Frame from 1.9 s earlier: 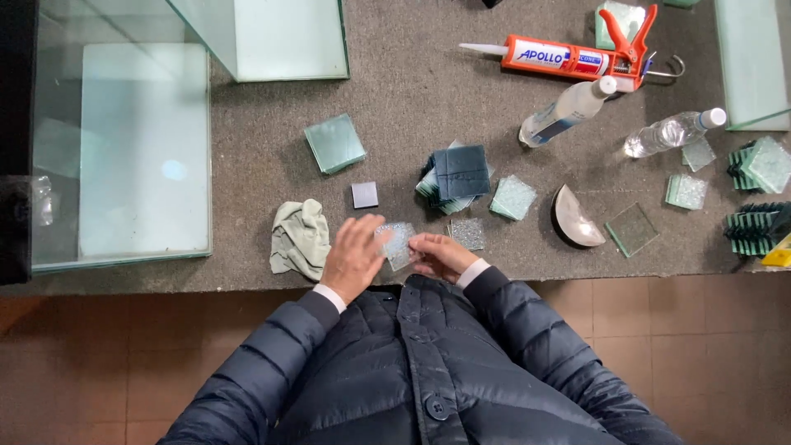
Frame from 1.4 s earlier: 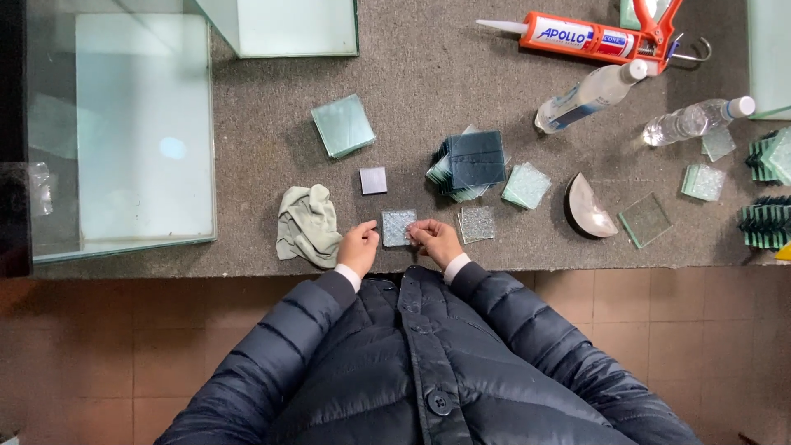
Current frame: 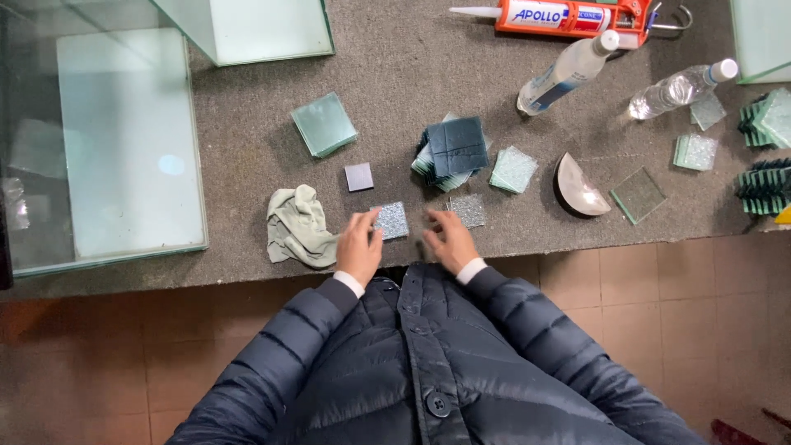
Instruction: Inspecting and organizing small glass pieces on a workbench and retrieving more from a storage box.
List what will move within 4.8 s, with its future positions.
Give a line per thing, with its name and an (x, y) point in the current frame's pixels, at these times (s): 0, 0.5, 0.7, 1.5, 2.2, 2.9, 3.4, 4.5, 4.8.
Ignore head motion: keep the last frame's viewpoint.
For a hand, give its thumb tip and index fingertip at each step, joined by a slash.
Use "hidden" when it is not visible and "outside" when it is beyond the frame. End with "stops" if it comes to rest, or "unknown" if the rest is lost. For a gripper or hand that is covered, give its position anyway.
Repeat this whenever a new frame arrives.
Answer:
clear patterned glass square: (466, 210) (472, 211) (471, 212) (473, 221) (394, 224) (391, 224) (391, 223) (391, 223) hidden
clear patterned glass square: hidden hidden hidden (468, 212) (468, 212) (468, 212) (468, 212) (447, 230) (388, 224)
left hand: (380, 232)/(381, 209) (458, 229)/(452, 199) (455, 227)/(446, 198) (460, 227)/(450, 214) (370, 229)/(360, 220) (374, 234)/(368, 221) (376, 234)/(365, 219) (410, 227)/(409, 212) (361, 230)/(357, 219)
right hand: (424, 232)/(427, 212) (476, 228)/(492, 203) (479, 229)/(491, 204) (476, 221)/(479, 217) (405, 222)/(405, 221) (409, 231)/(408, 217) (413, 235)/(416, 215) (448, 247)/(451, 210) (400, 245)/(395, 207)

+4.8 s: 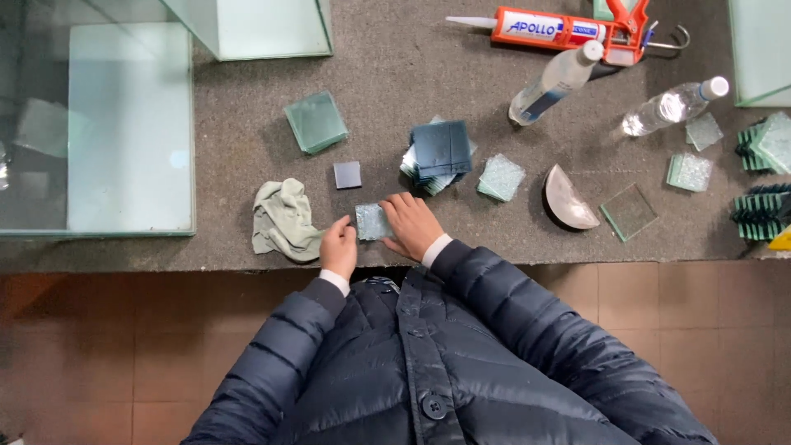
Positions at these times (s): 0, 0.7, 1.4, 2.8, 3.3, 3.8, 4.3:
clear patterned glass square: (501, 177) (501, 177) (501, 177) (500, 179) (501, 177) (468, 226) (374, 221)
left hand: (350, 226)/(348, 215) (363, 230)/(359, 217) (367, 227)/(355, 213) (453, 239)/(461, 230) (461, 240)/(466, 232) (382, 239)/(384, 224) (360, 227)/(356, 215)
right hand: (386, 242)/(383, 204) (386, 234)/(398, 205) (381, 235)/(398, 216) (503, 200)/(510, 162) (508, 197)/(514, 160) (469, 248)/(471, 209) (389, 240)/(377, 206)

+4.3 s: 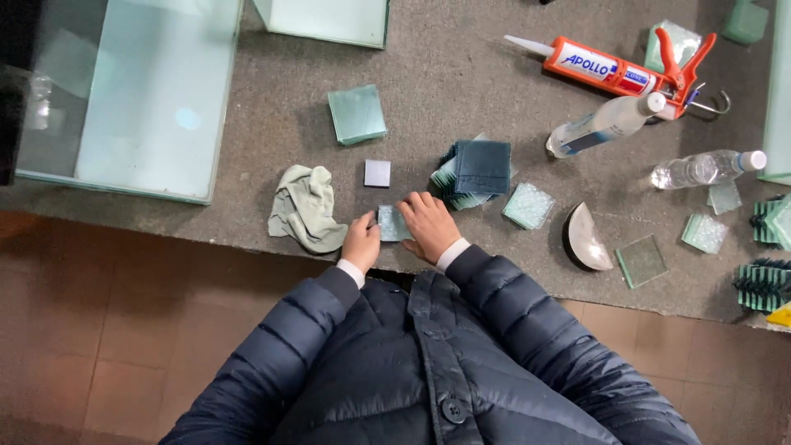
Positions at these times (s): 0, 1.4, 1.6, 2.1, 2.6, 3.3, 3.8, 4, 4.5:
clear patterned glass square: (528, 205) (528, 205) (528, 205) (528, 205) (523, 204) (493, 246) (395, 225) stops
left hand: (376, 225)/(373, 211) (388, 232)/(368, 194) (384, 245)/(391, 190) (389, 242)/(393, 198) (469, 260)/(474, 240) (471, 236)/(462, 221) (365, 233)/(357, 218) (367, 234)/(361, 219) (372, 235)/(368, 221)
right hand: (407, 244)/(402, 207) (401, 247)/(413, 196) (403, 250)/(403, 197) (405, 248)/(409, 199) (524, 228)/(541, 190) (498, 274)/(503, 229) (409, 248)/(399, 204) (407, 248)/(396, 205) (402, 247)/(393, 205)

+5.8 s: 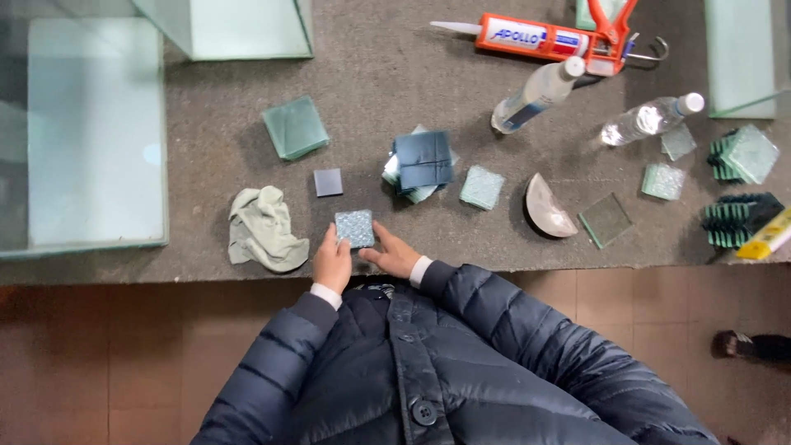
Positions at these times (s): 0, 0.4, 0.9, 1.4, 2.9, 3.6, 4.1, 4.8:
small bunch of patterned glass squares: (481, 187) (481, 187) (467, 187) (480, 191) (485, 206) (449, 240) (378, 250) (312, 243)
left hand: (344, 239)/(332, 222) (383, 233)/(390, 214) (448, 203)/(434, 177) (468, 210)/(454, 184) (468, 206)/(450, 198) (436, 235)/(434, 230) (360, 248)/(361, 240) (300, 236)/(305, 234)
right hand: (356, 251)/(373, 222) (472, 223)/(479, 199) (477, 192)/(497, 184) (484, 196)/(498, 185) (494, 215)/(496, 206) (459, 247)/(460, 235) (398, 242)/(397, 242) (378, 226)/(375, 220)

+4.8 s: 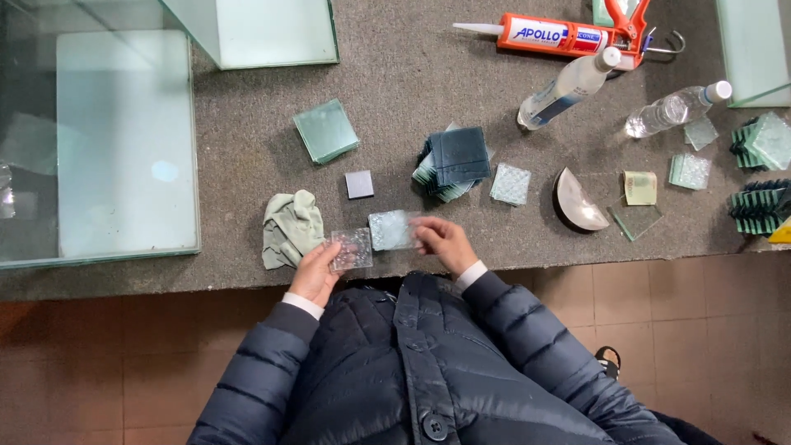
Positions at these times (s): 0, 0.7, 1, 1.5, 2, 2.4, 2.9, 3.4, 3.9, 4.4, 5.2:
small bunch of patterned glass squares: (351, 248) (366, 245) (369, 244) (367, 241) (382, 239) (353, 240) (376, 232) (388, 228) stops
left hand: (339, 243)/(342, 240) (353, 236)/(354, 234) (355, 236)/(357, 233) (354, 234)/(357, 230) (354, 231)/(358, 228) (344, 233)/(349, 227) (371, 230)/(368, 216) (369, 234)/(356, 219) (385, 229)/(363, 219) (407, 189)/(394, 206) (393, 183)/(388, 175)
right hand: (417, 229)/(412, 223) (414, 226)/(412, 214) (407, 238)/(407, 222) (408, 234)/(411, 214) (400, 236)/(402, 236) (401, 223)/(402, 222) (409, 223)/(408, 215) (399, 231)/(410, 217) (395, 225)/(408, 219) (417, 211)/(396, 242) (423, 225)/(406, 248)

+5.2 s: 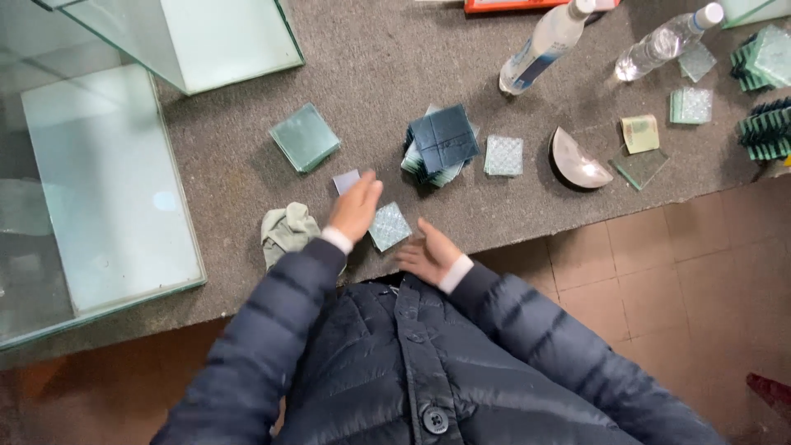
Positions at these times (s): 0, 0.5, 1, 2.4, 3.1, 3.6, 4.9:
clear patterned glass square: (503, 156) (503, 156) (503, 156) (503, 156) (496, 159) (503, 217) (383, 225)
left hand: (379, 182)/(373, 174) (371, 233)/(361, 226) (375, 231)/(359, 226) (361, 241)/(342, 225) (386, 245)/(360, 223) (448, 232)/(443, 209) (378, 241)/(362, 225)
right hand: (419, 217)/(407, 242) (388, 228)/(401, 201) (383, 238)/(395, 205) (443, 244)/(440, 221) (500, 181)/(497, 144) (517, 216)/(494, 197) (407, 226)/(406, 216)

